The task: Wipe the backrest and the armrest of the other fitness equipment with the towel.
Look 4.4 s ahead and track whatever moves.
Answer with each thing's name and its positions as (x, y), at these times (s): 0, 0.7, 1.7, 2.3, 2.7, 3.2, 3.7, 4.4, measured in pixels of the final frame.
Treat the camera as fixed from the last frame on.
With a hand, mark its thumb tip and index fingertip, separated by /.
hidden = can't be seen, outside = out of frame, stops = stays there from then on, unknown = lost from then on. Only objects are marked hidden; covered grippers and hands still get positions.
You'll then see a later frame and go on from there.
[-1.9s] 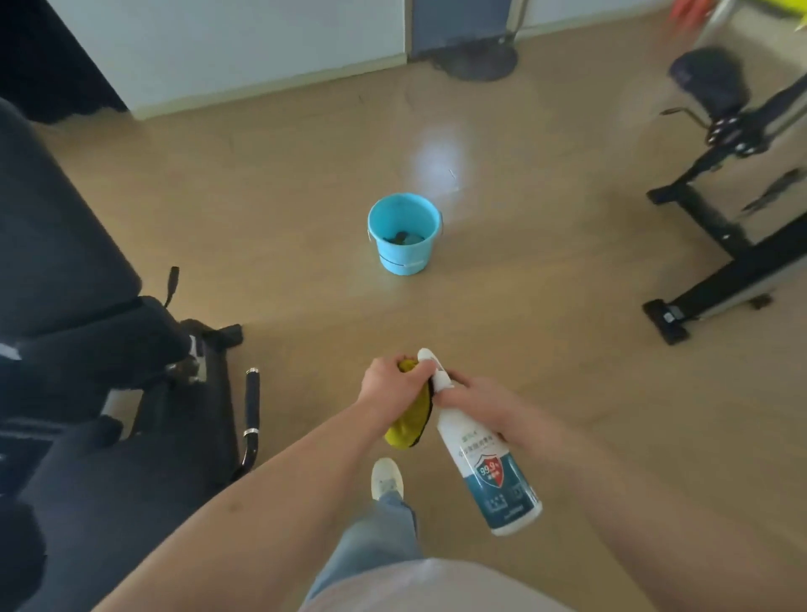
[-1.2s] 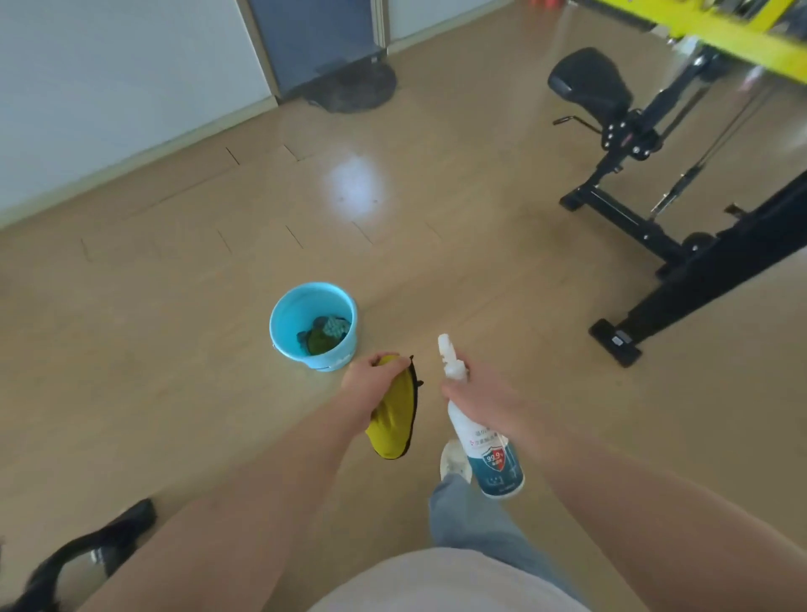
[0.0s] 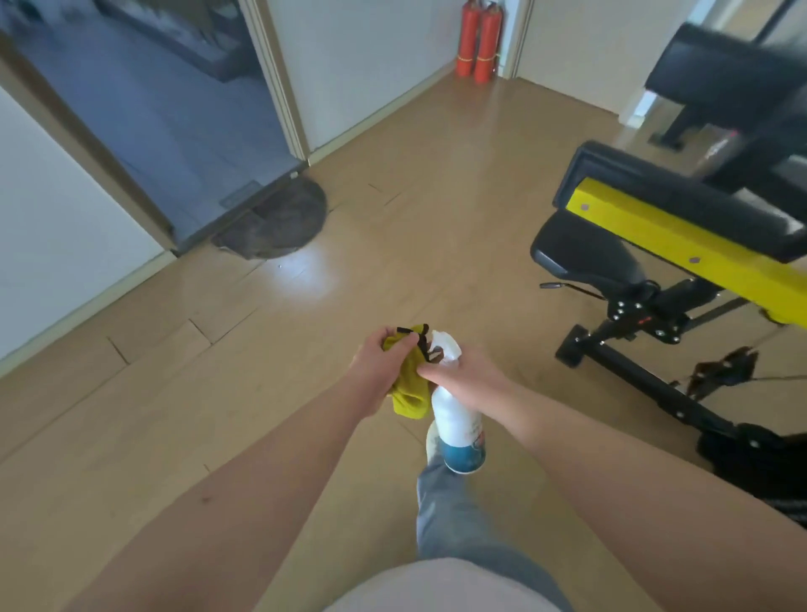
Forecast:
yellow and dark grey towel: (410, 376) (403, 150) (569, 63) (677, 84) (686, 98) (694, 94) (687, 96) (679, 101)
white spray bottle with teal label: (458, 414) (436, 142) (607, 73) (656, 97) (649, 102) (643, 115) (634, 116) (623, 121)
left hand: (424, 332)/(415, 337) (403, 128)/(384, 127) (593, 58)/(592, 71) (715, 69)/(690, 92) (701, 95)/(712, 96) (718, 96)/(716, 90) (732, 80)/(710, 100) (711, 99)/(713, 95)
right hand: (424, 370)/(433, 373) (422, 125)/(432, 121) (610, 62)/(610, 59) (709, 88)/(705, 92) (703, 100)/(698, 104) (702, 113)/(694, 114) (686, 114)/(678, 114) (683, 122)/(671, 122)

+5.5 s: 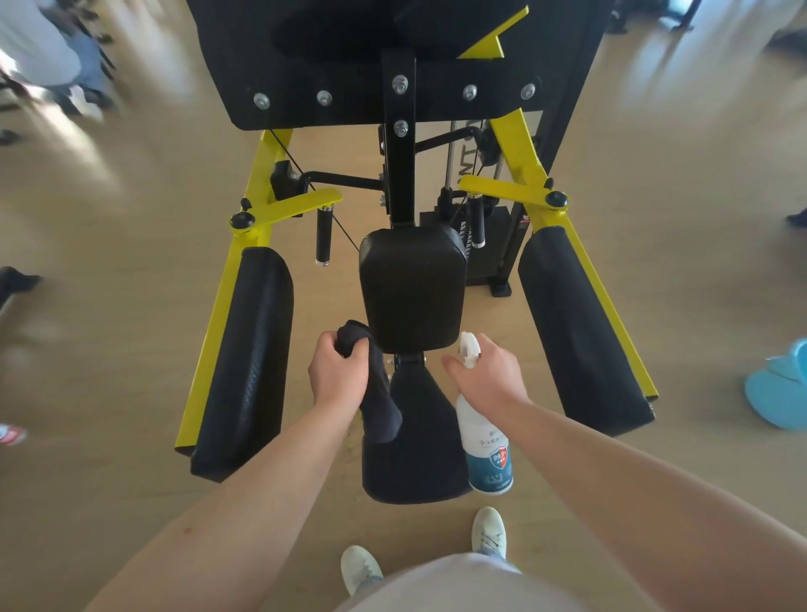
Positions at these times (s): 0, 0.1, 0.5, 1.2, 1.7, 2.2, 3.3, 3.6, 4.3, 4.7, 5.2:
yellow and dark grey towel: (376, 385) (380, 381) (371, 385) (376, 378) (372, 370) (392, 365) (396, 345) (381, 391) (408, 289) (428, 276) (438, 306)
white spray bottle with teal label: (483, 427) (481, 431) (455, 422) (448, 401) (453, 394) (476, 393) (471, 399) (453, 416) (450, 369) (466, 356) (460, 334)
left hand: (360, 336)/(347, 332) (358, 333)/(344, 330) (348, 334)/(336, 331) (355, 326)/(346, 321) (356, 319)/(347, 314) (375, 308)/(364, 306) (364, 295)/(358, 296) (348, 327)/(343, 328) (402, 271)/(397, 247) (430, 297)/(423, 215) (456, 275)/(463, 226)
right hand: (451, 352)/(466, 360) (442, 358)/(457, 369) (414, 347)/(430, 352) (411, 326)/(427, 330) (425, 315)/(436, 325) (451, 311)/(462, 321) (442, 320)/(457, 329) (414, 348)/(426, 355) (425, 293)/(438, 294) (456, 296)/(458, 317) (458, 308)/(461, 304)

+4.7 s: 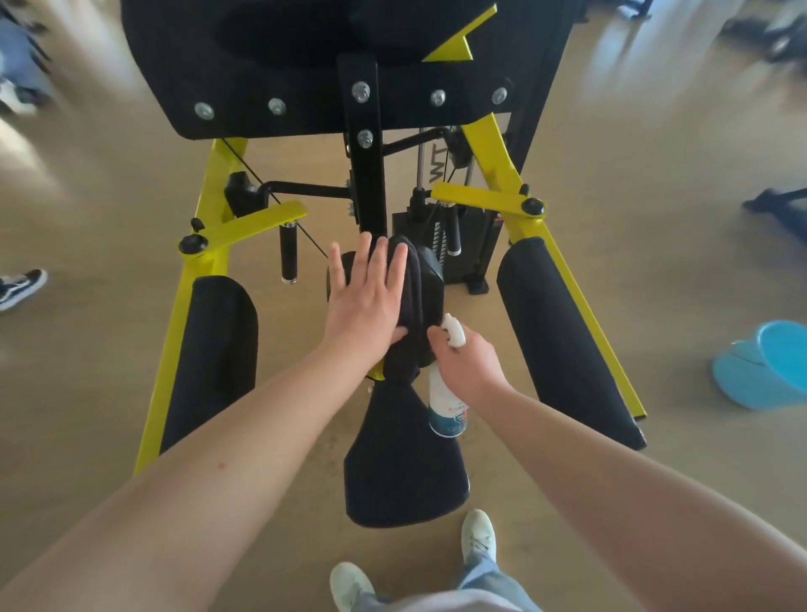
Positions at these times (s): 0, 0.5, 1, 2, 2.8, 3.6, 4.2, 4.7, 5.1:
yellow and dark grey towel: (403, 303) (415, 335) (372, 326) (394, 319) (380, 323) (381, 366) (357, 360) (381, 333) (408, 279)
white spray bottle with teal label: (448, 389) (441, 362) (422, 352) (466, 341) (438, 347) (417, 417) (425, 442) (449, 427) (458, 434)
left hand: (406, 324)/(395, 239) (433, 299)/(438, 247) (360, 278)/(331, 252) (470, 272)/(446, 268) (351, 266)/(332, 242) (326, 313)/(321, 309) (355, 364)/(331, 322) (400, 360)/(412, 324) (432, 308)/(435, 260)
right hand: (434, 323)/(437, 345) (437, 335)/(440, 330) (422, 319)/(434, 309) (473, 290)/(475, 287) (423, 294)/(429, 280) (401, 365)/(405, 341) (406, 391)/(411, 376) (429, 383)/(432, 357) (437, 391)/(441, 368)

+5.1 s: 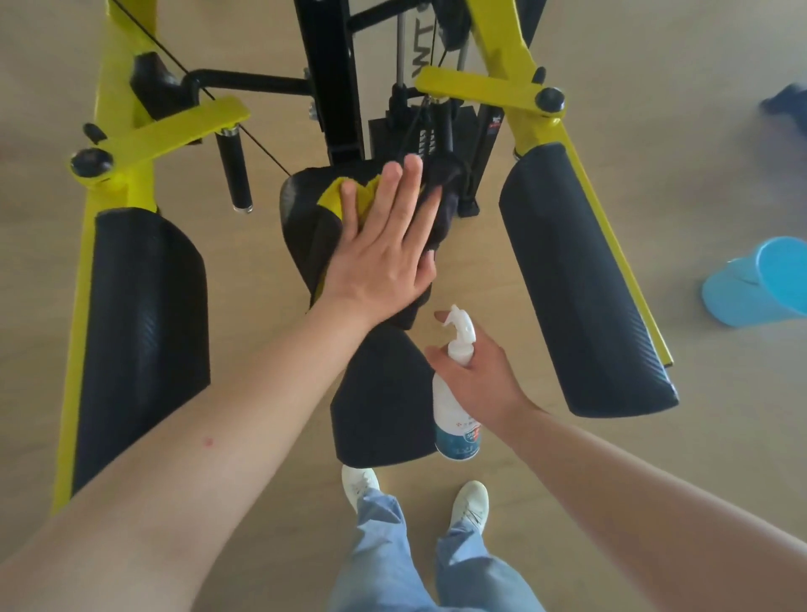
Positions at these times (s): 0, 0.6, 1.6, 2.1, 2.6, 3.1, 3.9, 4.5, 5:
yellow and dark grey towel: (391, 206) (378, 279) (388, 273) (371, 299) (370, 281) (371, 314) (386, 303) (399, 293) (375, 278)
white spray bottle with teal label: (456, 394) (457, 384) (455, 407) (453, 400) (457, 410) (461, 416) (477, 417) (475, 409) (465, 419)
left hand: (423, 244)/(426, 177) (395, 316)/(424, 276) (407, 291)/(420, 251) (394, 320)/(384, 294) (403, 286)/(357, 255) (371, 309)/(323, 298) unknown
right hand: (431, 345)/(434, 316) (432, 330)/(437, 305) (432, 361)/(435, 340) (427, 358)/(429, 336) (428, 373)/(428, 351) (435, 374)/(436, 346) (449, 370)/(454, 344) (444, 359)/(446, 333) (437, 368)/(439, 337)

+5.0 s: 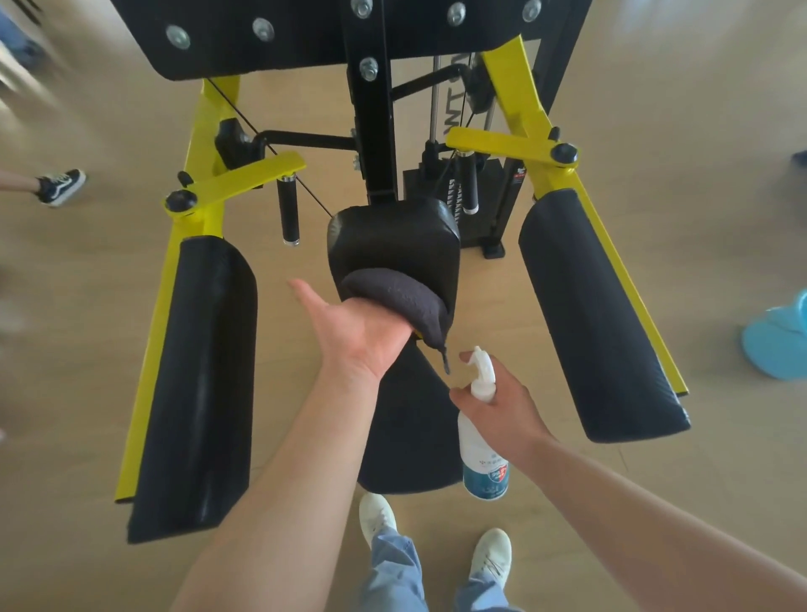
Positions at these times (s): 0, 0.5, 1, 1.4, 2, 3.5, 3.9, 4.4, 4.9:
yellow and dark grey towel: (403, 299) (411, 309) (384, 338) (336, 325) (302, 346) (322, 533) (326, 535) (330, 540) (337, 537)
white spray bottle with teal label: (482, 434) (473, 430) (463, 413) (387, 404) (374, 394) (403, 456) (417, 462) (425, 468) (431, 457)
left hand: (303, 269)/(388, 248) (317, 255)/(405, 251) (386, 340)/(391, 309) (368, 331)/(339, 302) (316, 340)/(309, 322) (289, 526)/(264, 501) (294, 526)/(265, 503) (297, 531)/(268, 509) (301, 528)/(276, 503)
right hand: (457, 385)/(459, 356) (444, 383)/(450, 368) (426, 368)/(429, 338) (343, 369)/(335, 314) (324, 376)/(311, 344) (325, 473)/(323, 465) (343, 486)/(338, 478) (348, 494)/(345, 482) (351, 482)/(344, 465)

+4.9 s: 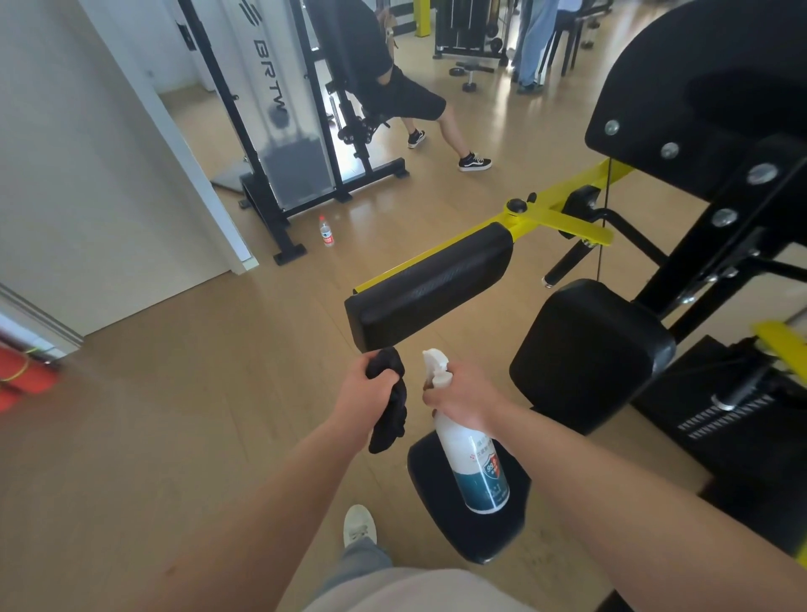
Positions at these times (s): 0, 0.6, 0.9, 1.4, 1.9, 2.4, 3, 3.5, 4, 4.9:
yellow and dark grey towel: (390, 403) (394, 396) (404, 384) (427, 372) (436, 373) (435, 362) (429, 283) (506, 241) (493, 246) (389, 302)
white spray bottle with teal label: (468, 443) (470, 425) (477, 413) (498, 390) (501, 385) (497, 375) (494, 362) (480, 342) (485, 353) (471, 377)
left hand: (386, 375)/(391, 356) (392, 368)/(397, 353) (404, 355)/(407, 339) (427, 345)/(428, 331) (435, 345)/(434, 333) (440, 338)/(438, 322) (442, 300)/(448, 257) (510, 244)/(517, 223) (481, 267)/(484, 267) (404, 324)/(404, 316)
right hand: (423, 392)/(430, 381) (443, 369)/(452, 370) (446, 362)/(452, 361) (472, 342)/(480, 346) (477, 334)/(483, 331) (472, 326)/(481, 319) (477, 311)/(485, 318) (484, 287)/(496, 288) (482, 298)/(494, 296) (455, 323)/(465, 308)

